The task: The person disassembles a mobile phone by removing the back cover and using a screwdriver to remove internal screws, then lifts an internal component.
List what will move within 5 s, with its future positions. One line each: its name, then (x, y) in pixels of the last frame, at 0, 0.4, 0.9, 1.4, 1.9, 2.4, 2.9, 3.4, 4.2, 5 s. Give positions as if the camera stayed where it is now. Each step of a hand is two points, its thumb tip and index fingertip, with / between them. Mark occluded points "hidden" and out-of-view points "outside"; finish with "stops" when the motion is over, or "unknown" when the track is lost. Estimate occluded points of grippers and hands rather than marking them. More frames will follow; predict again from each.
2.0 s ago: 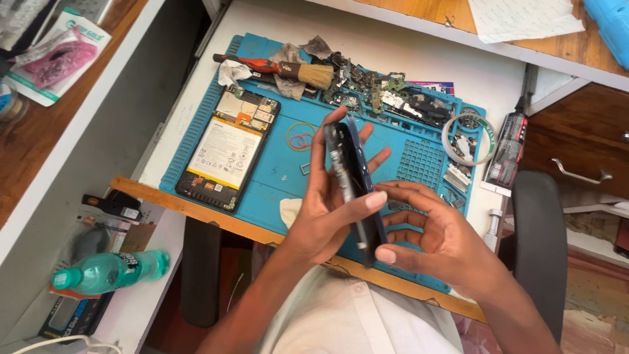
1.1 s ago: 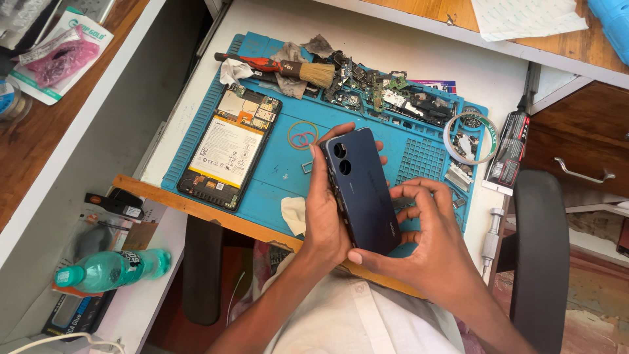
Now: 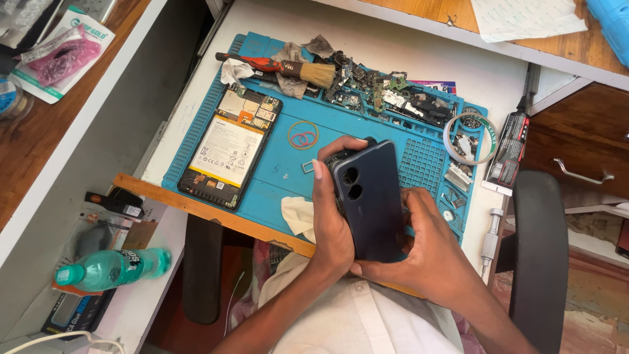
dark blue phone back cover: (371, 203) (373, 200) (363, 196) (331, 206) (334, 181) (347, 183) (334, 177) (342, 186) (333, 182) (333, 182)
phone body with twin camera lenses: (339, 182) (325, 193) (334, 169) (382, 204) (388, 186) (388, 189) (381, 184) stops
silver precision screwdriver: (489, 243) (489, 243) (489, 243) hidden hidden hidden (479, 258) (511, 229) (430, 127) (429, 129)
left hand: (312, 165)/(358, 149) (285, 167)/(336, 137) (315, 151)/(347, 135) (336, 152)/(354, 158) (293, 121)/(324, 113) (366, 150)/(359, 95) (357, 187)/(333, 109) (364, 201)/(351, 138) (355, 209)/(342, 143) (350, 203)/(346, 153)
right hand: (356, 270)/(384, 196) (354, 260)/(392, 196) (360, 236)/(387, 180) (417, 203)/(413, 170) (408, 212)/(404, 174) (405, 218)/(407, 179) (454, 197)/(457, 190) (510, 229)/(501, 187) (423, 143)/(440, 94) (424, 146)/(440, 96)

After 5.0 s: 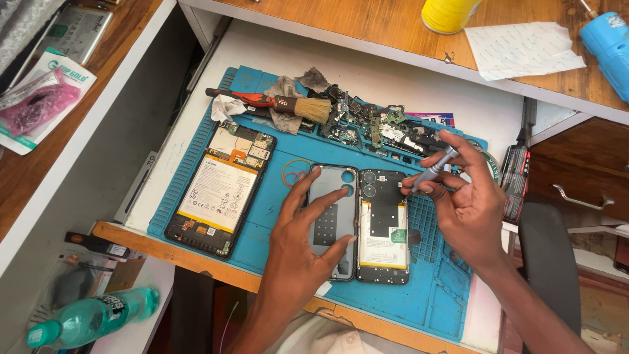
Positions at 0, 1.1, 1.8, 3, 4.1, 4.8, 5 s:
silver precision screwdriver: (432, 170) (435, 178) (423, 190) (425, 188) (433, 190) (427, 185) (434, 176)
left hand: (350, 245)/(345, 192) (355, 245)/(345, 197) (332, 215)/(323, 185) (333, 210)/(337, 199) (354, 140)/(347, 142) (353, 146)/(353, 148) (367, 164)/(374, 159)
right hand: (426, 184)/(442, 134) (416, 193)/(436, 150) (411, 200)/(426, 180) (459, 182)/(431, 156) (455, 191)/(443, 166) (447, 182)/(438, 160) (442, 177)/(448, 141)

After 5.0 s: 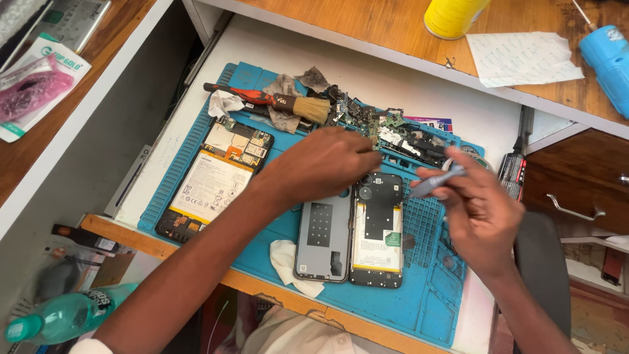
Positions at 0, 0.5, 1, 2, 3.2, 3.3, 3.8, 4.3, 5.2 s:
silver precision screwdriver: (435, 181) (431, 182) (429, 186) (432, 190) (464, 161) (463, 162) (461, 164) (454, 166) (441, 173)
left hand: (368, 165)/(375, 161) (383, 222)/(382, 194) (378, 221)/(379, 196) (381, 220)/(378, 195) (406, 204)/(397, 197) (408, 204)/(398, 197) (401, 208)/(404, 200) (373, 207)/(394, 196) (388, 197)/(395, 189)
right hand: (443, 182)/(450, 147) (438, 186)/(446, 149) (436, 189)/(442, 155) (445, 192)/(445, 163) (460, 168)/(490, 124) (458, 171)/(488, 126) (453, 172)/(483, 126) (449, 175)/(475, 126) (436, 186)/(458, 139)

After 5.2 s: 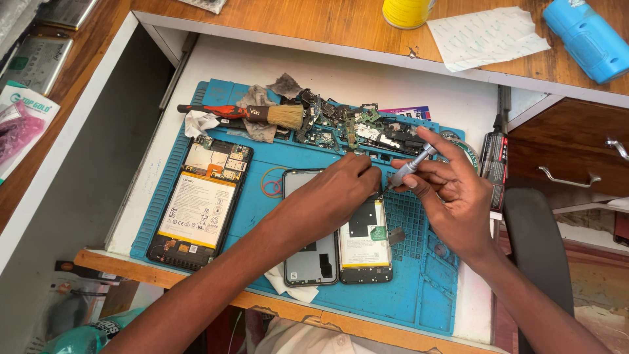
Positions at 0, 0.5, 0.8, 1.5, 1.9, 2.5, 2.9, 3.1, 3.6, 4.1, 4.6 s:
silver precision screwdriver: (410, 166) (409, 168) (398, 184) (403, 177) (414, 170) (419, 167) (417, 166) (417, 165) (410, 171) (411, 170) (414, 164)
left hand: (362, 196)/(368, 188) (360, 195)/(367, 186) (360, 195)/(368, 185) (359, 196)/(369, 188) (375, 197)/(373, 193) (367, 201)/(374, 192) (371, 199)/(371, 196) (370, 201)/(373, 194) (373, 198)/(371, 195) (375, 202)/(373, 197) (343, 187)/(333, 186)
right hand: (406, 180)/(421, 130) (406, 180)/(419, 133) (415, 190)/(402, 162) (403, 189)/(408, 148) (413, 183)/(427, 136) (416, 177)/(434, 129) (417, 176)/(434, 128) (416, 175)/(433, 127) (409, 182)/(421, 134) (410, 182)/(424, 135) (412, 175)/(437, 123)

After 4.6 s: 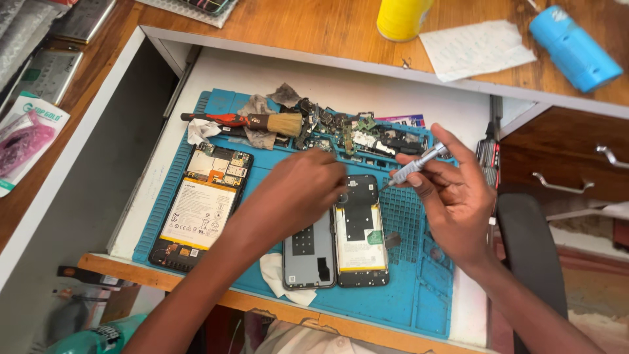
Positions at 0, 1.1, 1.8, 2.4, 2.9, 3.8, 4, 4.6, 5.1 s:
silver precision screwdriver: (415, 165) (360, 158) (343, 169) (348, 155) (346, 151) (347, 152) (340, 151) (366, 141) (349, 168)
left hand: (346, 187)/(336, 186) (309, 234)/(303, 224) (353, 296)/(354, 236) (355, 296)/(354, 235) (357, 296)/(354, 240) (357, 296)/(353, 239) (357, 296)/(354, 240) (354, 297)/(353, 243) (323, 224)/(314, 219)
right hand: (413, 176)/(437, 126) (365, 166)/(368, 123) (349, 177)/(336, 147) (361, 168)/(341, 132) (356, 162)/(334, 123) (356, 163)/(338, 125) (356, 161)/(327, 126) (361, 155)/(366, 103) (339, 184)/(356, 126)

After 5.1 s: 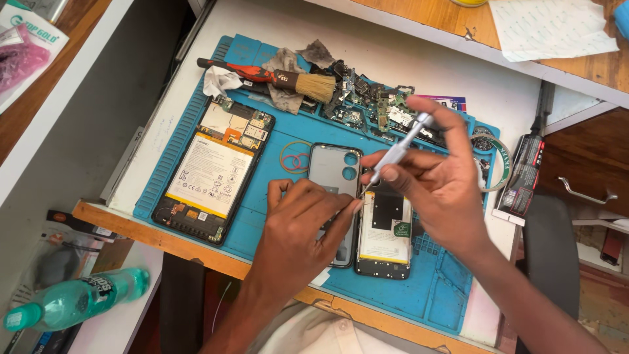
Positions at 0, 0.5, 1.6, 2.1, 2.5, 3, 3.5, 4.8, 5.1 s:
silver precision screwdriver: (397, 152) (418, 135) (390, 162) (388, 175) (382, 170) (395, 167) (390, 170) (399, 163) (397, 162)
left hand: (358, 212)/(348, 204) (334, 207)/(329, 197) (328, 195)/(330, 185) (321, 180)/(327, 172) (325, 181)/(330, 172) (329, 185)/(333, 175) (338, 190)/(336, 180) (365, 238)/(359, 195) (366, 239)/(359, 204)
right hand: (386, 170)/(410, 104) (407, 145)/(438, 93) (383, 176)/(395, 130) (375, 187)/(384, 159) (408, 172)/(375, 149) (404, 171)/(398, 139) (421, 158)/(391, 139) (387, 175)/(401, 132) (390, 174)/(401, 132)

